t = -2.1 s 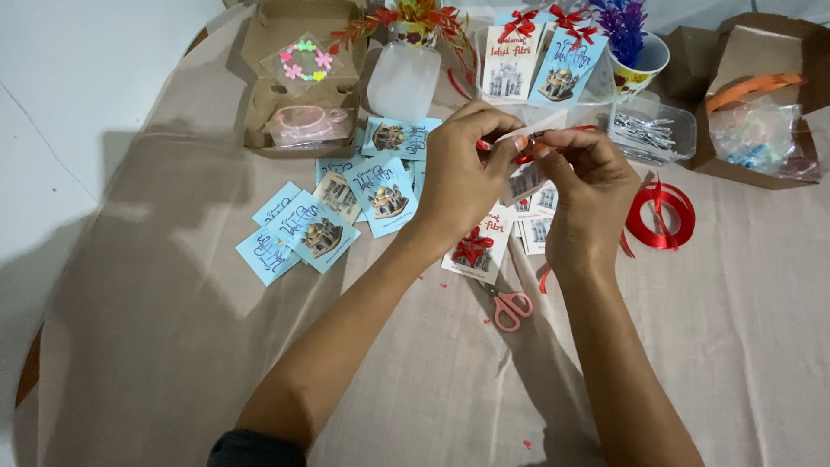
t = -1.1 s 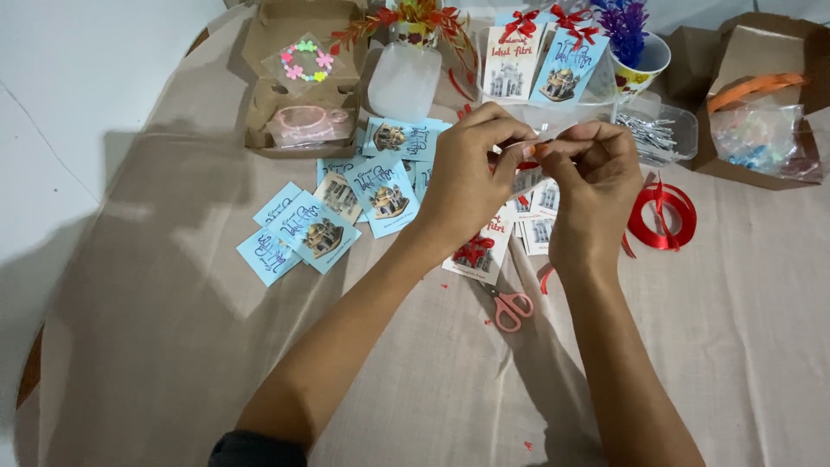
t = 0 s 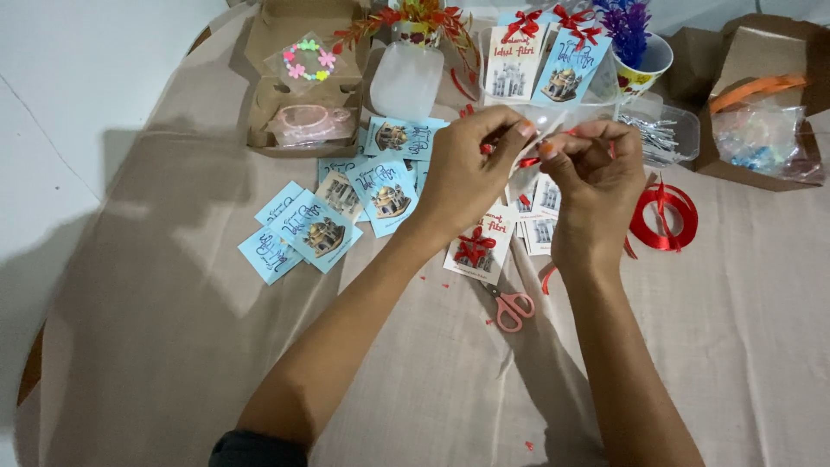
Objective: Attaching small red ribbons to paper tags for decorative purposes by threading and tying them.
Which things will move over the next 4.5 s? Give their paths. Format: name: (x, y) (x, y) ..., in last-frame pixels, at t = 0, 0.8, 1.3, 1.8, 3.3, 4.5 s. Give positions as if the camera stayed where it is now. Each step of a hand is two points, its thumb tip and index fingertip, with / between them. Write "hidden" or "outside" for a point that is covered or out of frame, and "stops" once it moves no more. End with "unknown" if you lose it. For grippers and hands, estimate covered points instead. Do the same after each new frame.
white Idul Fitri paper tag: (530, 163) (534, 155) (522, 161) (530, 159) (542, 150) (554, 144)
left hand: (529, 125)/(537, 138) (519, 152)/(540, 131) (517, 139)/(529, 135) (533, 141)/(541, 135) (534, 132)/(540, 129) (547, 138)/(556, 135)
right hand: (544, 135)/(578, 125) (528, 148)/(539, 141) (525, 149)/(533, 140) (539, 139)/(538, 143) (549, 137)/(549, 136) (544, 138)/(549, 138)

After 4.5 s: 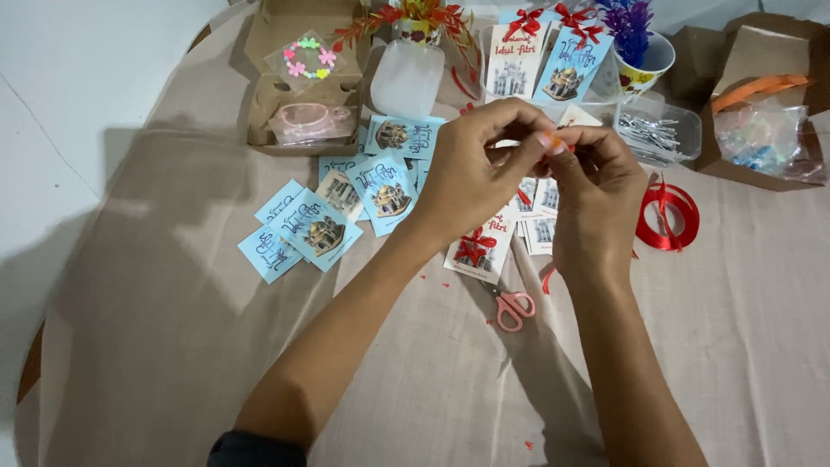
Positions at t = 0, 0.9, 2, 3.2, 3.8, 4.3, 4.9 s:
white Idul Fitri paper tag: (555, 143) (544, 151) (534, 162) (544, 193) (556, 191) (561, 190) (563, 182)
small red ribbon bow: (546, 153) (537, 160) (534, 170) (541, 158) (549, 154) (555, 153) (563, 138)
left hand: (548, 137)/(557, 134) (532, 141)/(544, 126) (523, 152)/(530, 144) (526, 136)/(531, 132) (522, 134)/(536, 130) (555, 148)/(564, 113) (533, 146)/(557, 86)
right hand: (545, 136)/(550, 137) (546, 142)/(554, 136) (545, 155)/(565, 129) (554, 170)/(569, 138) (553, 166)/(565, 135) (557, 158)/(565, 138) (567, 141)/(578, 128)

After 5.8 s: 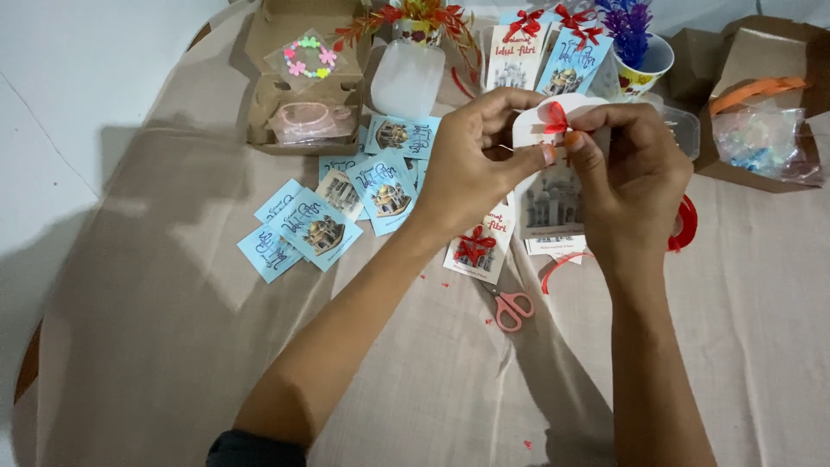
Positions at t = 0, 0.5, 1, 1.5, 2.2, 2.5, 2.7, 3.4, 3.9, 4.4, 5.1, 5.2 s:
white Idul Fitri paper tag: (554, 175) (551, 178) (543, 179) (543, 192) (548, 194) (543, 193) (547, 200) (525, 189) (496, 209) (485, 205) stops
small red ribbon bow: (558, 122) (559, 126) (553, 128) (555, 142) (558, 137) (555, 137) (558, 142) (539, 137) (510, 172) (499, 168) (497, 168) (494, 163)
left hand: (562, 151)/(552, 110) (560, 156)/(559, 128) (551, 143)/(552, 122) (554, 158)/(557, 142) (555, 155)/(552, 123) (552, 151)/(553, 128) (557, 161)/(555, 136) (533, 149)/(534, 133) (512, 182)/(508, 165) (503, 178)/(496, 160) stops
right hand: (571, 127)/(579, 120) (576, 126)/(581, 118) (573, 130)/(586, 124) (558, 142)/(599, 122) (551, 166)/(559, 132) (543, 166)/(553, 128) (568, 150)/(562, 146) (550, 150)/(554, 133) (515, 173)/(506, 177) (502, 177)/(508, 172) (498, 176)/(500, 172) (491, 173)/(504, 158)

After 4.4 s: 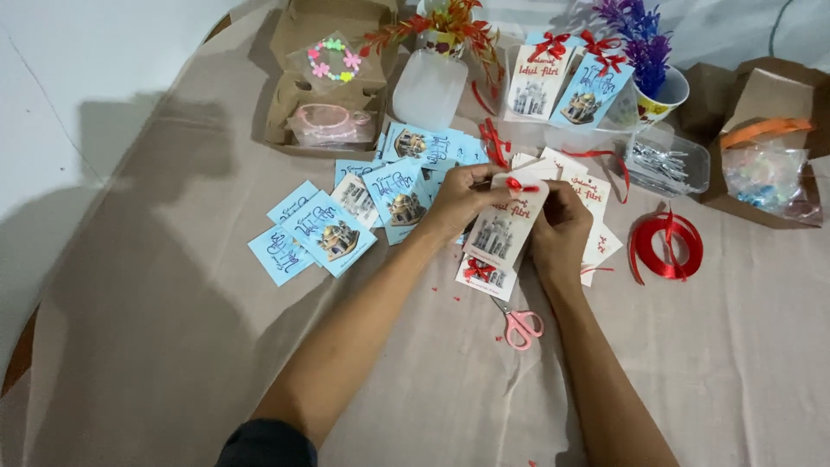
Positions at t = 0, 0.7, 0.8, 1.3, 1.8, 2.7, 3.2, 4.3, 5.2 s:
white Idul Fitri paper tag: (503, 221) (506, 221) (508, 216) (502, 213) (504, 210) (517, 212) (520, 217) stops
left hand: (524, 195)/(516, 177) (521, 197)/(517, 178) (518, 192)/(515, 177) (518, 183)/(515, 168) (518, 179)/(514, 168) (521, 192)/(515, 172) (531, 200)/(524, 179) (521, 198)/(521, 179) (531, 191)/(522, 181)
right hand: (522, 195)/(528, 190) (519, 193)/(522, 190) (514, 190)/(529, 177) (520, 196)/(514, 191) (536, 203)/(523, 187) (538, 188)/(544, 186) (538, 186)/(541, 190) (536, 190)/(542, 186) (533, 191)/(532, 193)

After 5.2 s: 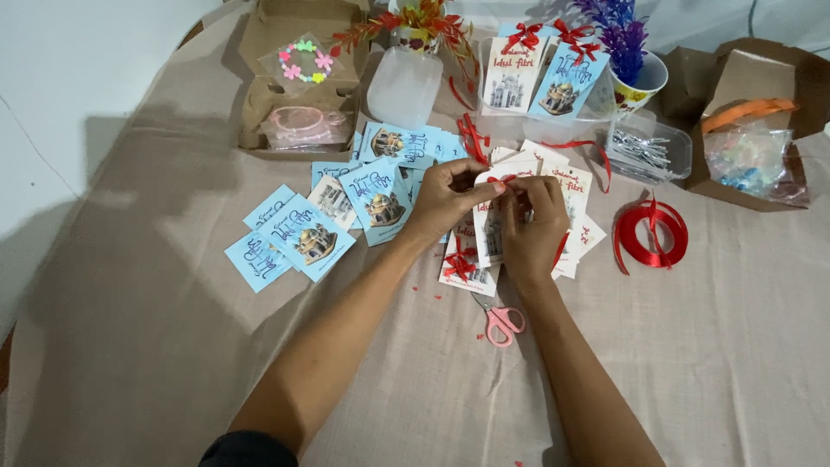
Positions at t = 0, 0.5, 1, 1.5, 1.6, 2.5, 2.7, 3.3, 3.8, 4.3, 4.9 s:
left hand: (506, 187)/(497, 176) (499, 178)/(495, 171) (492, 171)/(490, 165) (498, 186)/(497, 174) (500, 189)/(497, 176) (492, 177)/(487, 174) (492, 177)/(488, 174) (492, 178)/(488, 175) (493, 178)/(491, 171) (497, 188)/(491, 175) (502, 188)/(492, 169)
right hand: (509, 186)/(508, 188) (510, 189)/(507, 190) (496, 187)/(501, 191) (505, 186)/(507, 188) (509, 185)/(510, 187) (501, 191)/(499, 193) (502, 187)/(511, 179) (506, 189)/(499, 189) (506, 188)/(499, 193) (525, 183)/(524, 174) (509, 197)/(508, 185)

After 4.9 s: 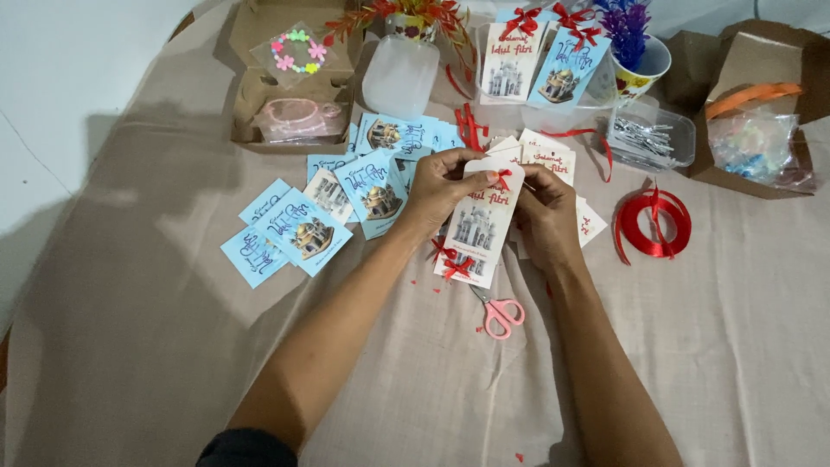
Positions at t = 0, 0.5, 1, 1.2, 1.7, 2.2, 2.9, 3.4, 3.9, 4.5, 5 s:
white Idul Fitri paper tag: (484, 211) (482, 213) (480, 211) (478, 209) (479, 209) (477, 209) (477, 196) (483, 191) (488, 187) (487, 193) (487, 196)
small red ribbon bow: (501, 178) (502, 181) (499, 174) (497, 173) (496, 170) (494, 170) (489, 159) (491, 159) (500, 156) (504, 163) (506, 167)
left hand: (500, 179)/(489, 160) (501, 182)/(490, 163) (502, 177)/(491, 163) (498, 175)/(485, 163) (497, 171)/(483, 167) (493, 169)/(482, 160) (488, 157)/(470, 149) (495, 162)/(476, 135) (485, 155)/(480, 144) (488, 160)/(488, 137) (491, 160)/(489, 157)
right hand: (507, 188)/(506, 176) (491, 188)/(489, 180) (481, 183)/(486, 175) (483, 184)/(489, 177) (487, 182)/(488, 176) (483, 185)/(482, 181) (482, 185)/(480, 181) (492, 179)/(500, 170) (515, 174)/(539, 150) (519, 171)/(525, 160) (527, 169)/(519, 172)

